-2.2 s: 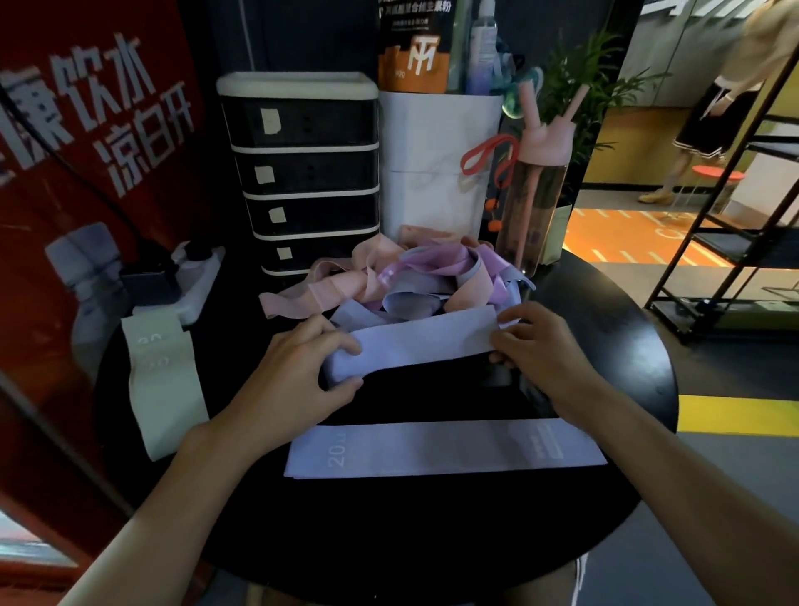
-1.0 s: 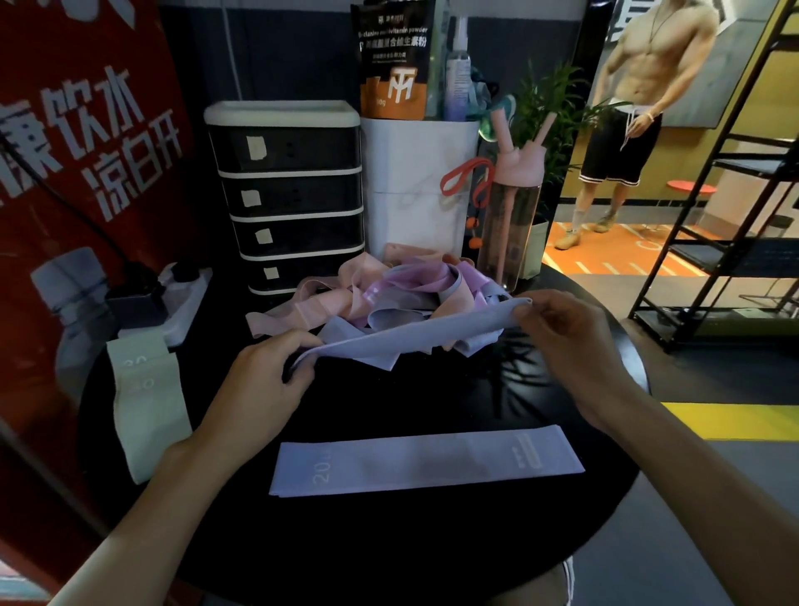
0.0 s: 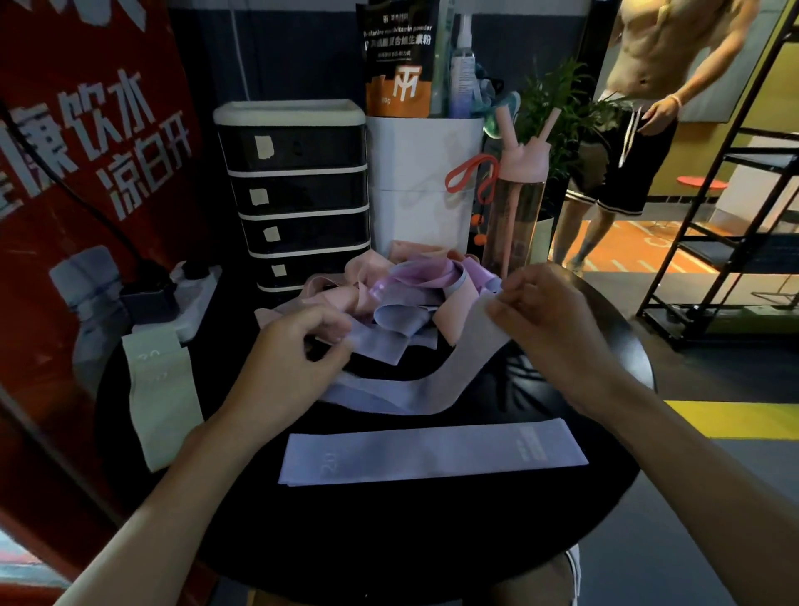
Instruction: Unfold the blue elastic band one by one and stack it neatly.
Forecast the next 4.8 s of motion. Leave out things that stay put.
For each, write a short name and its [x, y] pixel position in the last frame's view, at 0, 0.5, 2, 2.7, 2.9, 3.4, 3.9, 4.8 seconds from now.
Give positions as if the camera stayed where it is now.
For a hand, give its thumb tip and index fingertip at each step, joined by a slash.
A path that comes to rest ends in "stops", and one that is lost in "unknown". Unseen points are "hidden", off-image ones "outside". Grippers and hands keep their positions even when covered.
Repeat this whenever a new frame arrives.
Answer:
blue elastic band: [431, 394] [428, 377] [404, 331] [413, 439] [425, 458] [437, 466] [435, 446] [422, 440]
left hand: [349, 341]/[357, 330] [428, 292]/[437, 303] [289, 265]/[287, 277] [298, 401]/[305, 403] [304, 429]/[310, 429] [338, 493]/[340, 447] [332, 451]/[335, 427] [391, 364]/[384, 353]
right hand: [486, 306]/[497, 293] [442, 328]/[448, 306] [470, 392]/[454, 355] [523, 446]/[511, 425] [538, 456]/[520, 434] [547, 477]/[533, 446] [534, 458]/[528, 435] [422, 406]/[430, 394]

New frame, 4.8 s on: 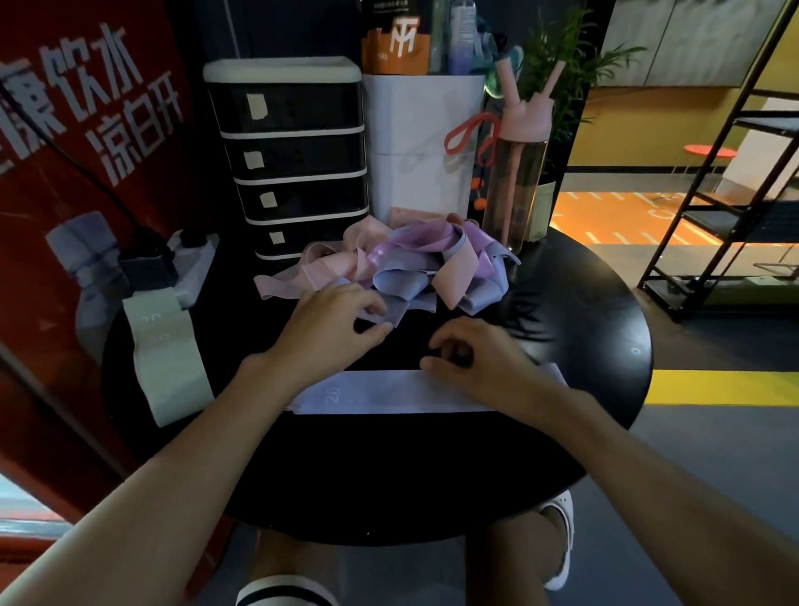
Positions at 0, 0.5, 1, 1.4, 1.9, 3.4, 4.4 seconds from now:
blue elastic band: [387, 311] [342, 287] [379, 260] [366, 237] [376, 222] [439, 289] [424, 388]
left hand: [391, 325]/[384, 315] [402, 318]/[383, 328] [361, 252]/[368, 257] [358, 195]/[367, 205] [381, 242]/[382, 252] [342, 289]/[347, 290] [323, 360]/[325, 364]
right hand: [422, 365]/[430, 354] [420, 373]/[429, 369] [413, 354]/[423, 357] [383, 241]/[386, 226] [420, 145]/[420, 169] [537, 266]/[551, 248] [535, 378]/[532, 377]

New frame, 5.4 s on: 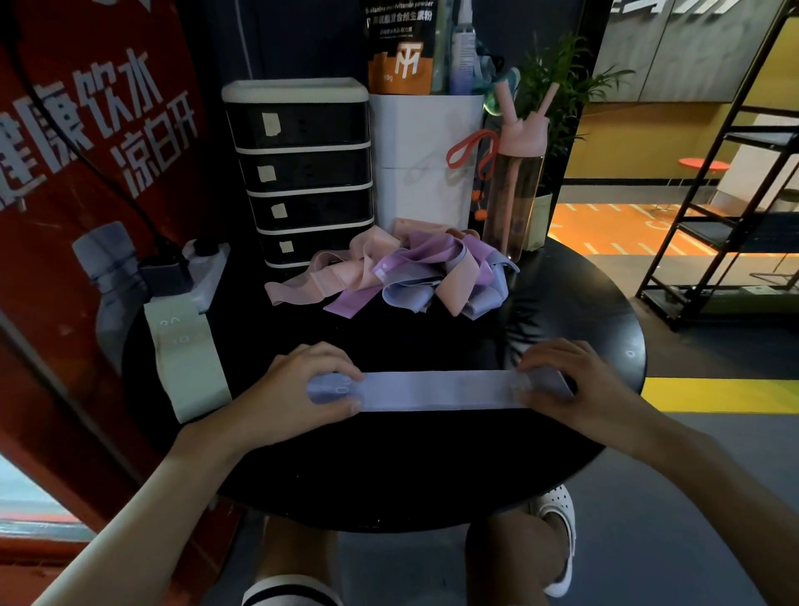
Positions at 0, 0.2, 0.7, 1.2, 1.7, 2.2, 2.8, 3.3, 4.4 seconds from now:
blue elastic band: [408, 292] [408, 292] [413, 293] [398, 267] [397, 247] [392, 243] [404, 275] [416, 280] [414, 280]
left hand: [361, 399]/[366, 374] [382, 347]/[377, 336] [395, 289]/[391, 282] [388, 241]/[389, 245] [384, 197]/[390, 200] [389, 212]/[399, 210] [397, 236]/[405, 216] [384, 239]/[415, 232] [367, 299]/[384, 243]
right hand: [518, 394]/[516, 372] [472, 361]/[473, 354] [446, 367]/[453, 366] [448, 367]/[453, 367] [436, 276]/[436, 263] [427, 258]/[426, 253] [426, 266]/[432, 262] [425, 264]/[423, 274] [468, 308]/[470, 280]

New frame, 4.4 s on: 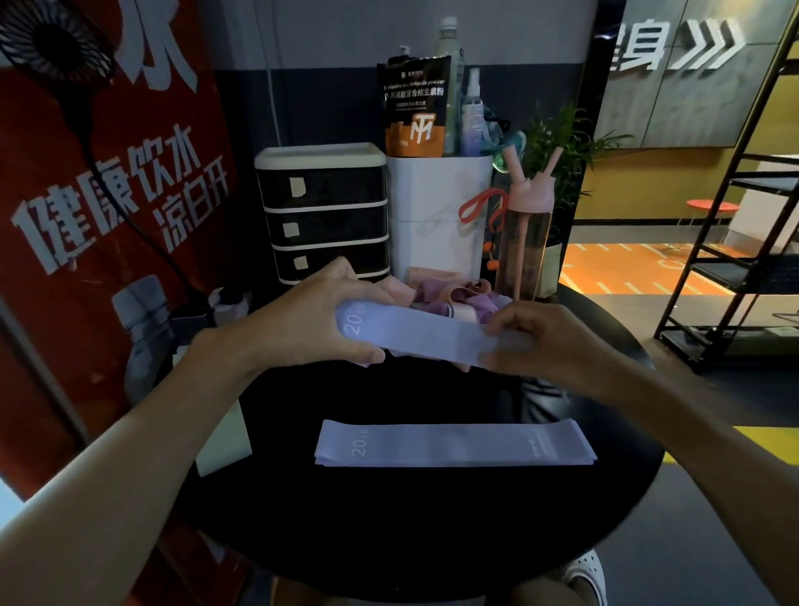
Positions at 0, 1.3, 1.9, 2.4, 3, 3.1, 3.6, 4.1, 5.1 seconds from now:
blue elastic band: [431, 336] [453, 453] [454, 452] [456, 454] [446, 450] stops
blue elastic band: hidden [418, 353] [418, 353] [418, 353] [418, 353] [418, 353] [438, 346] [420, 311] [424, 297]
left hand: [386, 355]/[402, 302] [374, 474]/[381, 426] [375, 466]/[379, 430] [376, 464]/[381, 429] [415, 372]/[412, 360] [423, 359]/[421, 341] [422, 337]/[421, 337] [392, 272]/[399, 278] [405, 228]/[399, 217]
right hand: [484, 363]/[484, 336] [535, 472]/[512, 425] [538, 467]/[524, 430] [544, 467]/[534, 436] [441, 436]/[440, 422] [444, 437]/[440, 423] [445, 434]/[439, 420] [443, 383]/[451, 374] [429, 284]/[436, 296]

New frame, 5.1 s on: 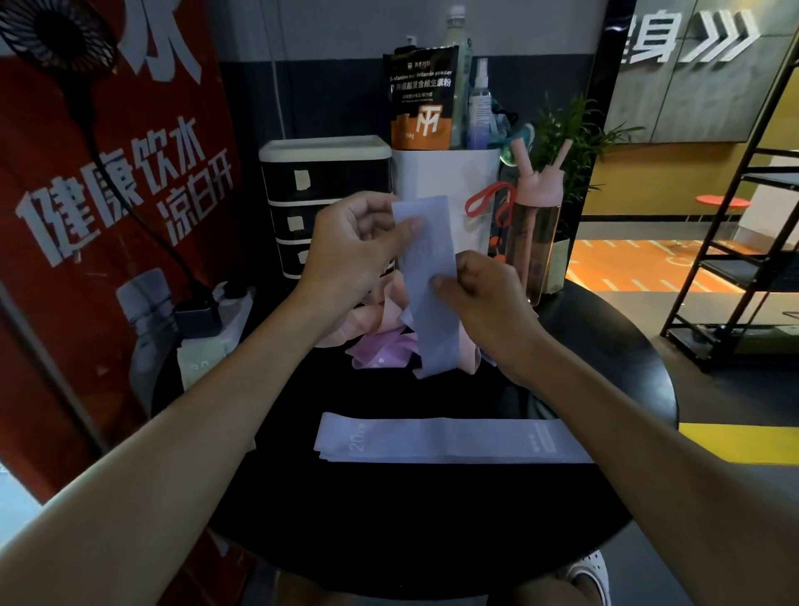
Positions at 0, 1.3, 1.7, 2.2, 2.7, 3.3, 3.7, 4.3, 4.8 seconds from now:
blue elastic band: [432, 290] [440, 375] [459, 429] [461, 443] [467, 455] [472, 457] [472, 457] [472, 457] [475, 433]
left hand: [412, 220]/[406, 209] [313, 310]/[314, 314] [325, 393]/[321, 409] [332, 426]/[317, 423] [362, 465]/[359, 407] [359, 474]/[361, 439] [354, 460]/[361, 433] [374, 460]/[368, 437] [491, 418]/[478, 407]
right hand: [436, 278]/[442, 290] [535, 401]/[516, 374] [549, 401]/[557, 404] [556, 412]/[558, 403] [557, 464]/[543, 434] [577, 462]/[567, 435] [578, 463]/[568, 436] [574, 461]/[568, 435] [525, 371]/[528, 371]

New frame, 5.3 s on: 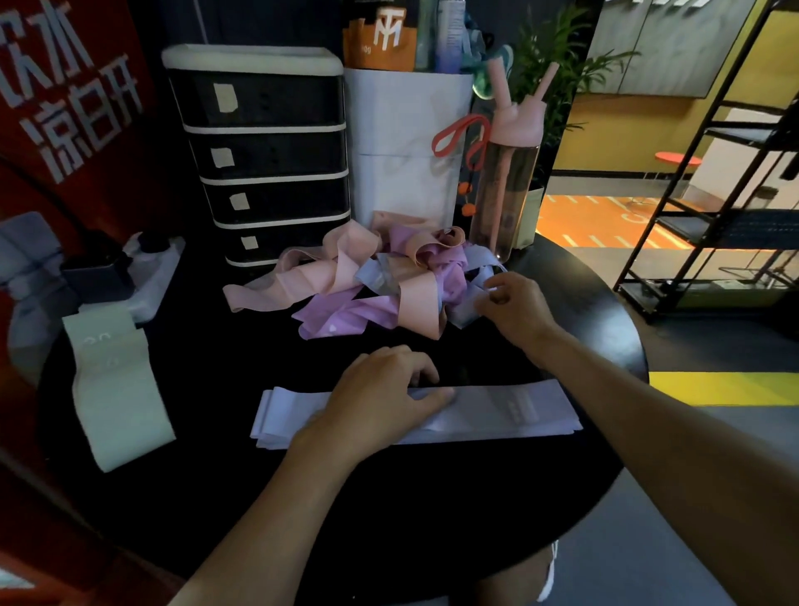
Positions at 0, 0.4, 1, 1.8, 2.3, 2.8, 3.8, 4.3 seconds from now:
blue elastic band: [472, 300] [485, 271] [475, 250] [456, 289] [420, 342] [414, 379] [430, 419] [437, 414]
left hand: [455, 386]/[438, 379] [441, 368]/[439, 366] [421, 234]/[425, 223] [432, 282]/[442, 254] [374, 324]/[383, 325] [330, 356]/[340, 351] [368, 452]/[386, 393] [365, 444]/[385, 400]
right hand: [479, 300]/[481, 292] [490, 251]/[487, 232] [488, 232]/[464, 213] [500, 266]/[491, 256] [489, 367]/[473, 318] [506, 401]/[485, 366] [506, 443]/[482, 402] [526, 434]/[503, 403]

